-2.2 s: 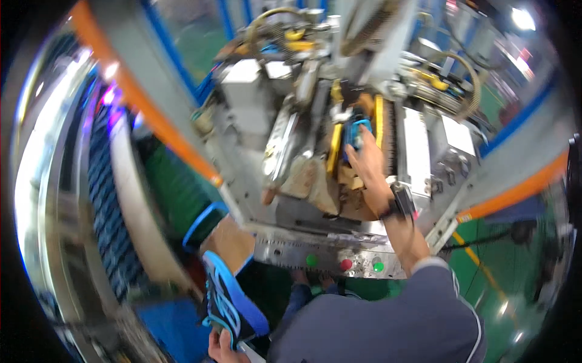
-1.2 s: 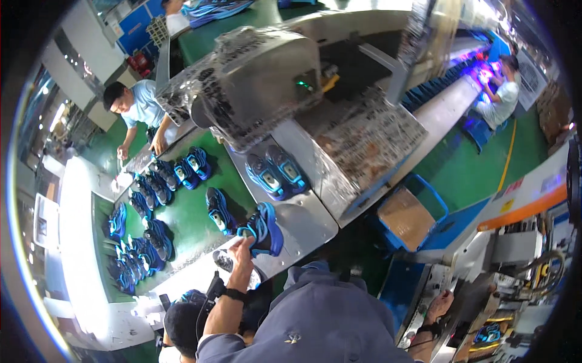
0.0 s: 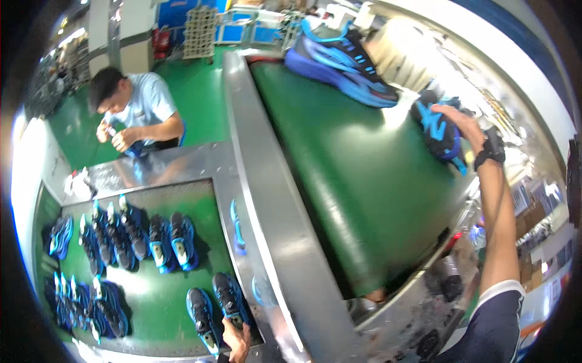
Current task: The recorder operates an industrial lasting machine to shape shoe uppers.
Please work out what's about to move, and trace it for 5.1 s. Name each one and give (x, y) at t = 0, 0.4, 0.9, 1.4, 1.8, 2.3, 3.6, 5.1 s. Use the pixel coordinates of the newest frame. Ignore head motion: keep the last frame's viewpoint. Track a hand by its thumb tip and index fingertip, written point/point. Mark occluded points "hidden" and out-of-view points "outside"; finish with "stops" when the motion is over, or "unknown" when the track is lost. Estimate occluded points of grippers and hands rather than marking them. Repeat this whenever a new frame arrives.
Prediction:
black and blue sneaker: (231, 301) (221, 284) hidden hidden hidden hidden hidden hidden
black and blue sneaker: (438, 130) (464, 168) (509, 210) outside hidden hidden hidden hidden
black and blue sneaker: hidden hidden hidden hidden hidden hidden outside (216, 315)
left hand: (245, 325)/(229, 318) (228, 297)/(220, 297) (285, 335)/(283, 328) outside unknown
right hand: (443, 116)/(433, 110) (472, 152)/(462, 151) (513, 218)/(520, 173) outside unknown

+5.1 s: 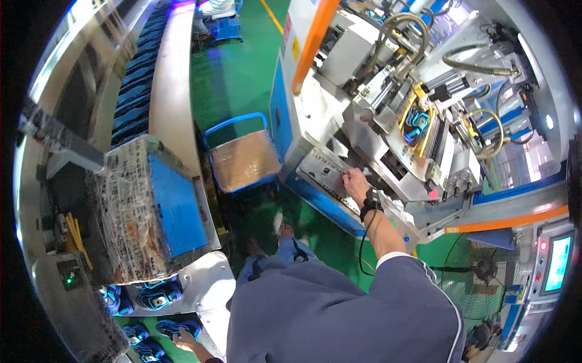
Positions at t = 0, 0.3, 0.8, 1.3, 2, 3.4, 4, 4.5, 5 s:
black and blue sneaker: (179, 329) (180, 331) (182, 336) (184, 340) stops
black and blue sneaker: hidden hidden hidden hidden hidden (413, 137) (476, 198) (444, 134) (435, 122)
black and blue sneaker: hidden hidden hidden hidden hidden (482, 152) (439, 124) (443, 128) (320, 174)
left hand: (180, 329)/(177, 334) (154, 315)/(139, 316) (158, 236)/(127, 225) (166, 237)/(145, 225) (140, 267)/(124, 256) (406, 164)/(391, 133) (431, 133)/(423, 124) (415, 131)/(409, 132) (306, 221)/(288, 212)
right hand: (347, 175)/(348, 173) (342, 170)/(344, 168) (343, 169)/(344, 166) (72, 112)/(65, 105) unknown

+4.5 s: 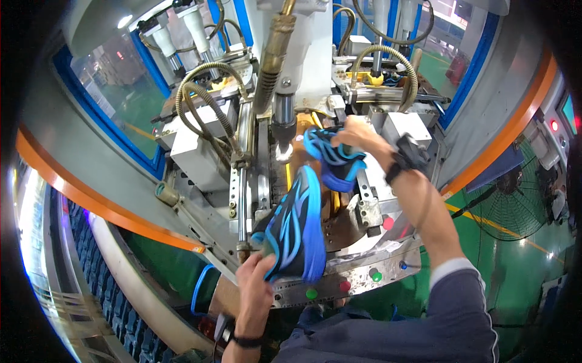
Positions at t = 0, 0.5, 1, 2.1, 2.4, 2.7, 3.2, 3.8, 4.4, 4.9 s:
black and blue sneaker: (333, 156) (306, 168) (306, 175) hidden hidden hidden hidden hidden hidden hidden
black and blue sneaker: (291, 229) (236, 357) outside outside stops
black and blue sneaker: hidden hidden hidden hidden hidden hidden hidden (409, 243) (464, 178) (357, 147)
black and blue sneaker: hidden hidden hidden hidden hidden hidden hidden (426, 172) (352, 143) (351, 231)
left hand: (271, 258)/(273, 252) outside outside outside outside outside unknown
right hand: (338, 144)/(350, 129) (301, 192)/(301, 176) (295, 278)/(290, 277) unknown

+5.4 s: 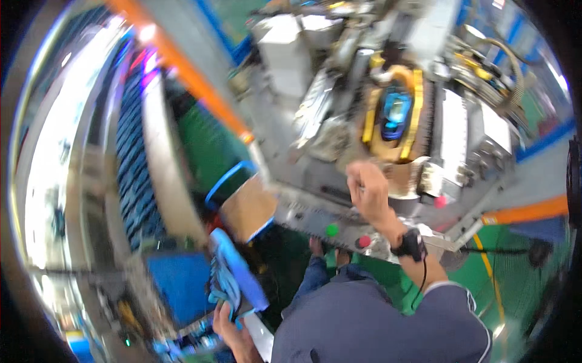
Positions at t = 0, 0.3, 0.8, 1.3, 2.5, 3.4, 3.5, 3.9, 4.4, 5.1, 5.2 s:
black and blue sneaker: hidden hidden hidden hidden hidden (474, 216) (474, 216) (455, 167) (447, 177) (295, 331) (299, 337)
black and blue sneaker: (233, 277) (256, 314) outside outside hidden hidden hidden hidden hidden hidden hidden
black and blue sneaker: hidden hidden (64, 237) (64, 237) (73, 298) (359, 297) (414, 281) (505, 262) (505, 180) (446, 168) (446, 168)
left hand: (226, 307)/(222, 301) (261, 331)/(259, 324) outside outside (195, 355)/(192, 348) (349, 349)/(345, 322) (402, 324)/(393, 293) (444, 170)/(427, 159) (426, 175)/(421, 176) (300, 357)/(294, 352) (304, 360)/(299, 355)
right hand: (355, 175)/(356, 165) (323, 213)/(318, 210) (226, 203)/(221, 200) (93, 285)/(91, 284) (81, 315)/(63, 312) (373, 338)/(395, 303) (425, 313)/(445, 280) (503, 282)/(517, 265) (516, 181)/(521, 174) (413, 217)/(416, 209) (391, 242)/(390, 237)

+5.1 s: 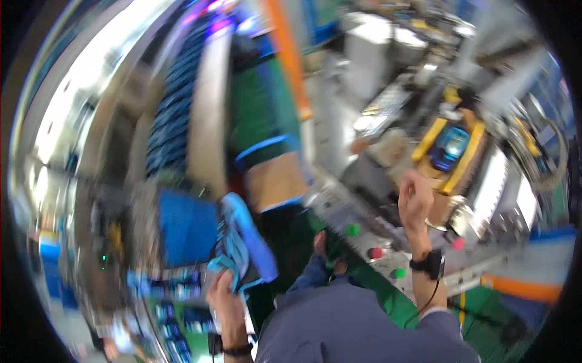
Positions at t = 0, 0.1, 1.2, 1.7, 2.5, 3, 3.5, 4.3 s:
black and blue sneaker: (242, 245) (244, 258) (202, 309) (201, 315) stops
black and blue sneaker: hidden hidden hidden hidden hidden hidden (503, 287) (475, 160)
black and blue sneaker: hidden hidden (56, 223) (62, 214) (60, 200) (33, 236) (324, 295) (510, 278)
left hand: (232, 280)/(230, 272) (236, 288)/(233, 282) (199, 314)/(199, 317) (191, 314)/(181, 320) (177, 311)/(173, 313) (152, 291)/(151, 280) (277, 302)/(292, 253) (464, 163)/(458, 156)
right hand: (403, 182)/(408, 173) (375, 202)/(375, 195) (79, 193)/(72, 190) (72, 194)/(59, 195) (59, 193)/(56, 180) (52, 231)/(39, 204) (323, 328)/(376, 285) (509, 294)/(522, 289)

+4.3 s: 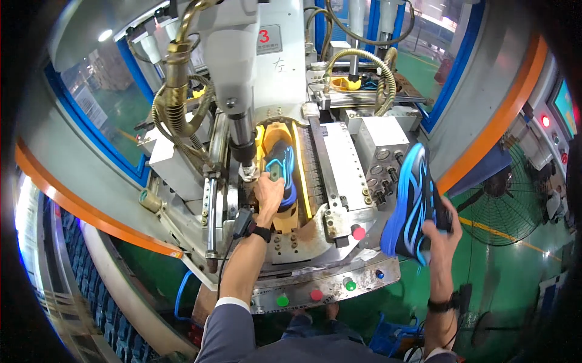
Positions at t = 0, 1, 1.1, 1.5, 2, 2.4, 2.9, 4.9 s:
black and blue sneaker: (281, 172) outside outside outside outside outside hidden hidden
black and blue sneaker: (414, 207) (275, 189) (275, 189) (275, 189) hidden hidden hidden hidden
left hand: (281, 180)/(273, 181) outside outside outside outside outside outside (331, 152)/(329, 154)
right hand: (427, 220)/(440, 196) (269, 263)/(262, 260) (266, 291)/(258, 290) (262, 282)/(258, 278) unknown

